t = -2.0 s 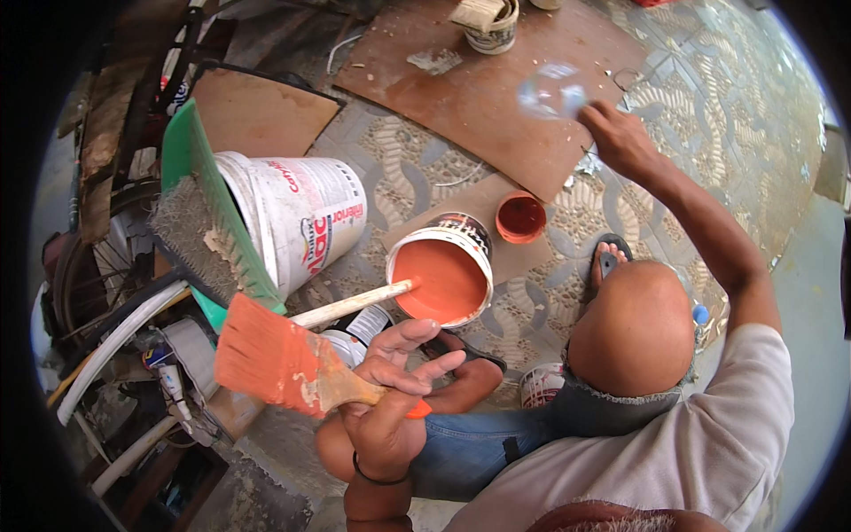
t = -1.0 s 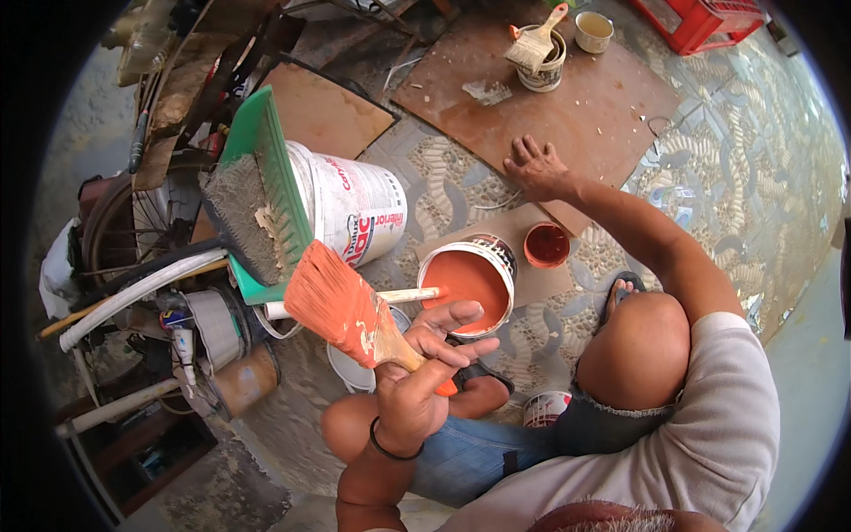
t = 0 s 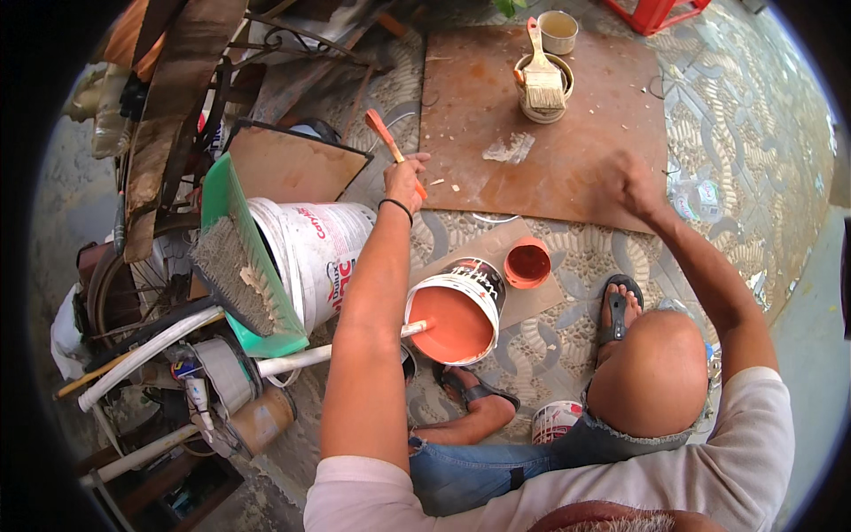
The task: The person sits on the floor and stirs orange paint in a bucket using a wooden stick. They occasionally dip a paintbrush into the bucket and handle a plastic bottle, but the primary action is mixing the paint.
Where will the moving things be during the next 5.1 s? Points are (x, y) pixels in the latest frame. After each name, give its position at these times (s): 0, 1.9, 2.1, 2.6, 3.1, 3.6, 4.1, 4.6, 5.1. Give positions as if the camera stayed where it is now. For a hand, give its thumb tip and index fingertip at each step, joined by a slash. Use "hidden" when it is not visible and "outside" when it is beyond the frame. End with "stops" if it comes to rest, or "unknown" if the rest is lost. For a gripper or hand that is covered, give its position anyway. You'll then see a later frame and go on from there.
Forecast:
orange-handled paintbrush: (394, 149) (418, 204) (408, 206) (407, 188) (412, 196) (404, 179) (381, 273) (365, 525) (439, 452)
large brown board: (539, 130) (498, 145) (484, 139) (484, 127) (488, 132) (484, 134) (448, 211) stops
left hand: (422, 170)/(426, 157) (433, 233)/(441, 229) (428, 231)/(436, 227) (430, 216)/(436, 211) (430, 226)/(439, 223) (428, 200)/(435, 197) (451, 308)/(470, 287) outside/(438, 526) (475, 465)/(493, 452)
right hand: (609, 183)/(607, 156) (598, 95)/(602, 82) (573, 82)/(576, 70) (565, 53)/(566, 42) (565, 158)/(589, 127) (585, 141)/(595, 118) (583, 192)/(568, 160) (532, 258)/(543, 236) (505, 476)/(498, 451)

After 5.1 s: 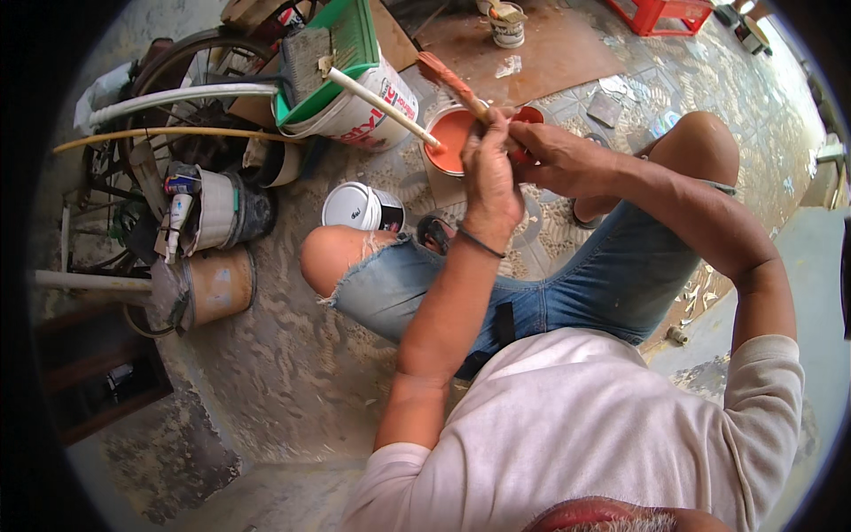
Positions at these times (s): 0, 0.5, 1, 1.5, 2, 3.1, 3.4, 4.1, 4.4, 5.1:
orange-handled paintbrush: (468, 98) (499, 32) (472, 76) (453, 87) (459, 35) (514, 6) outside (554, 21) (562, 38) outside
bucket of orange paint: (452, 141) (452, 141) (452, 141) (460, 148) (459, 119) (507, 49) stops
white stirring stick: (384, 108) (384, 108) (384, 108) (392, 105) (394, 44) outside (469, 8) (473, 4) stops
cardboard sheet: (449, 184) (449, 184) (449, 184) (449, 184) (449, 184) (449, 184) (449, 184) (472, 159) (477, 160) (482, 153)
left hand: (494, 109)/(507, 112) (312, 117)/(323, 106) (304, 197)/(306, 192) (411, 108)/(402, 110) (423, 58)/(412, 60) (485, 2)/outside outside (434, 153)/(410, 162) (454, 186)/(422, 189) (539, 161)/(516, 120)
right hand: (508, 173)/(503, 153) (486, 63)/(497, 70) (467, 101)/(478, 111) (449, 122)/(454, 128) (443, 71)/(453, 83) (500, 11)/(505, 17) (532, 2)/(530, 7) (518, 58)/(522, 67) (559, 59)/(569, 73) (633, 1)/(620, 11)

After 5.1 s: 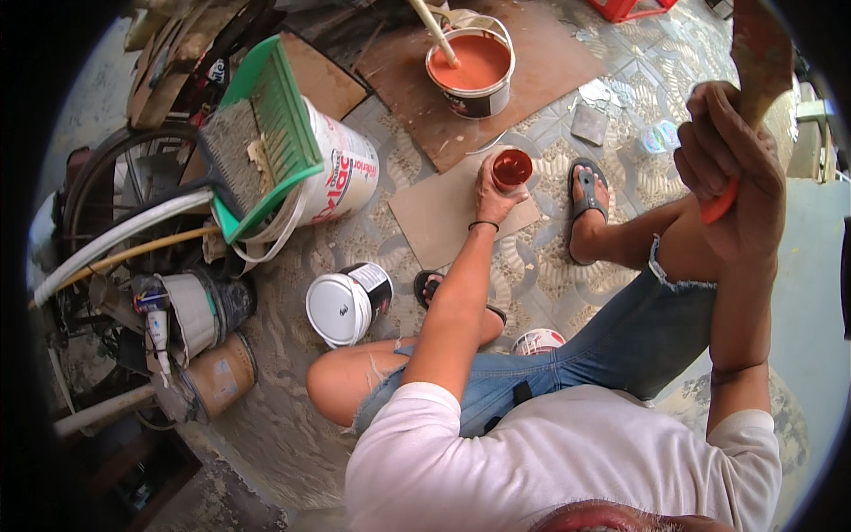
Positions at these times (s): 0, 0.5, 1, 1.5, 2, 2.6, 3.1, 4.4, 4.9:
orange-handled paintbrush: (754, 93) (755, 85) (734, 78) (745, 92) (722, 85) (721, 83) (697, 64) (734, 219) (678, 199)
small red cup: (511, 169) (441, 127) (424, 104) stops
cardboard sheet: (456, 210) (456, 210) (456, 210) (466, 200) (469, 213) (402, 357) (99, 196) hidden hidden
plastic bottle with blue cap: hidden hidden hidden hidden hidden hidden hidden (665, 253) (671, 229)
left hand: (527, 199)/(495, 156) (468, 135)/(422, 124) (432, 142)/(387, 143) (438, 211)/(396, 226) (428, 225)/(420, 226) (356, 298)/(339, 278) (143, 226)/(141, 213) (381, 399)/(378, 393) (423, 403)/(422, 399)
right hand: (722, 96)/(694, 102) (741, 103)/(720, 111) (723, 97)/(699, 104) (716, 95)/(694, 106) (685, 97)/(662, 110) (674, 98)/(668, 114) (649, 85)/(644, 102) (711, 229)/(704, 228) (662, 219)/(666, 217)

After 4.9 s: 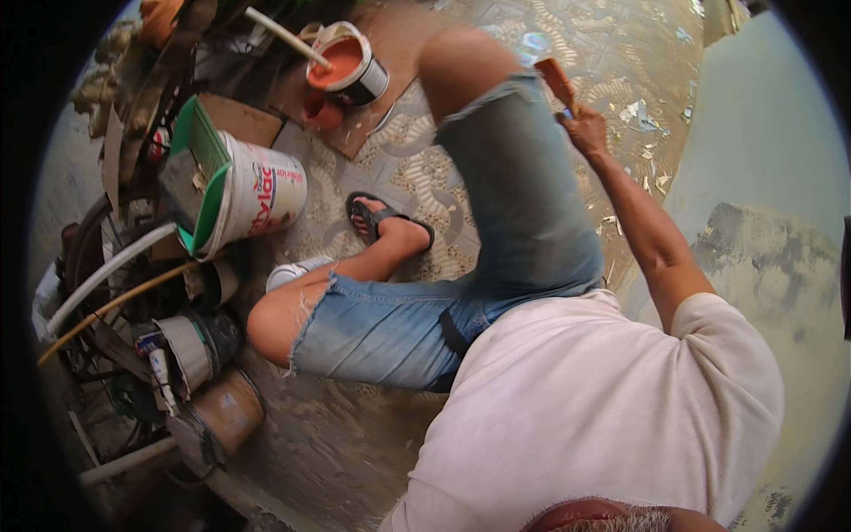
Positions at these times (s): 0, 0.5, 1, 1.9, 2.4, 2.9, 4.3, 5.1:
orange-handled paintbrush: (562, 90) outside outside outside outside outside (210, 78) (210, 83)
plastic bottle with blue cap: (564, 117) (480, 35) outside outside (492, 9) outside stops
left hand: (388, 370)/(391, 370) (402, 344)/(410, 351) (401, 313)/(411, 324) (364, 297)/(375, 303) (187, 249)/(187, 268) (310, 40)/(305, 38) (215, 74)/(237, 62) (216, 79)/(236, 71)
right hand: (554, 114)/(563, 113) (508, 14)/(516, 11) outside outside outside outside (369, 47)/(384, 70) (323, 53)/(330, 42)

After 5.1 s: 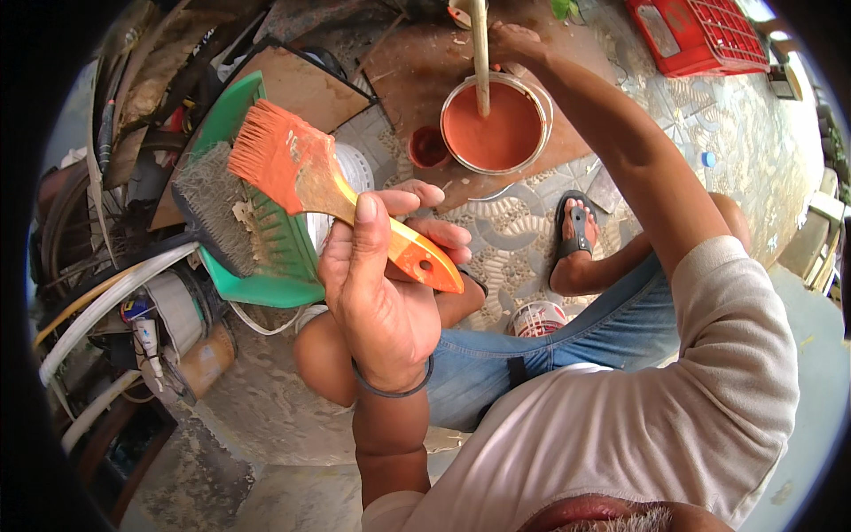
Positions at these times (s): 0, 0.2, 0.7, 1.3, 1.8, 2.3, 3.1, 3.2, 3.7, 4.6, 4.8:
orange-handled paintbrush: (332, 193) (326, 192) (349, 172) (399, 160) (335, 173) (376, 157) (393, 149) (388, 146) (431, 116) (431, 118) (442, 121)
white stirring stick: (480, 56) (480, 56) (480, 56) (491, 67) (545, 109) (531, 85) (546, 92) (570, 93) (593, 107) (594, 117) (591, 110)
small white paint can: (508, 59) (521, 47) (528, 29) (534, 23) stops
cream-stained paintbrush: (495, 37) (517, 24) (533, 15) (541, 7) stops
left hand: (355, 202)/(404, 199) (352, 207)/(397, 200) (384, 190)/(425, 193) (424, 194)/(444, 226) (349, 199)/(330, 207) (376, 210)/(370, 201) (387, 206)/(384, 199) (386, 203)/(383, 197) (450, 183)/(447, 114) (446, 188)/(441, 174) (446, 186)/(432, 179)
right hand: (474, 53)/(488, 38) (498, 33)/(514, 22) (537, 10)/outside (485, 87)/(486, 81) (520, 121)/(526, 116) (508, 98)/(514, 94) (515, 96)/(518, 95) (538, 98)/(541, 98) (547, 99)/(546, 100) (547, 107)/(546, 108) (557, 92)/(558, 94)

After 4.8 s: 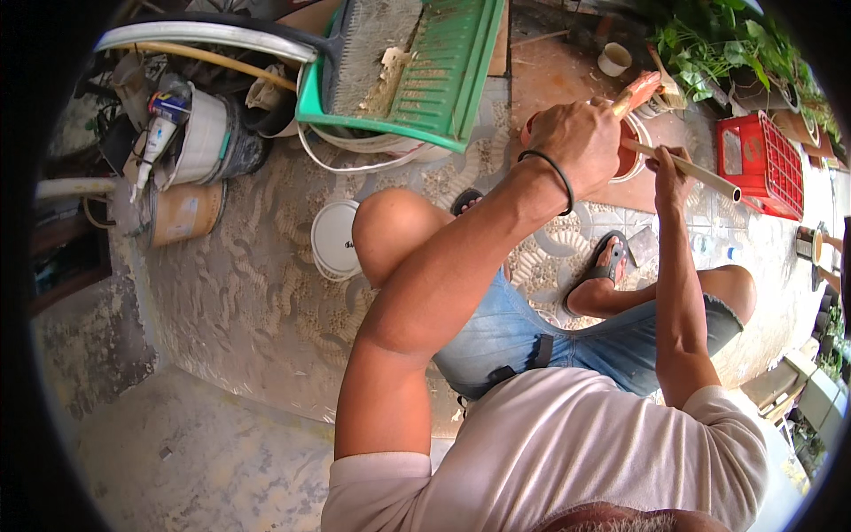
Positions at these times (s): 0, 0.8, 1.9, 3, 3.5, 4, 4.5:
orange-handled paintbrush: (629, 97) (619, 4) (289, 244) (276, 201) (174, 260) (622, 71) (619, 79)
white stirring stick: (681, 165) (680, 153) (677, 139) (647, 142) (657, 125) (658, 130) (666, 121)
black paint tub with white lid: (339, 241) (339, 241) (346, 233) (310, 147) stops
left hand: (606, 135)/(592, 128) (646, 72)/(622, 65) (304, 223)/(300, 222) (285, 179)/(292, 172) (230, 264)/(241, 201) (630, 88)/(622, 105) (632, 75)/(629, 100)
right hand: (658, 145)/(656, 147) (643, 132)/(640, 133) (653, 130)/(656, 137) (631, 139)/(632, 144) (625, 117)/(627, 119) (634, 124)/(639, 127) (635, 125)/(639, 128)

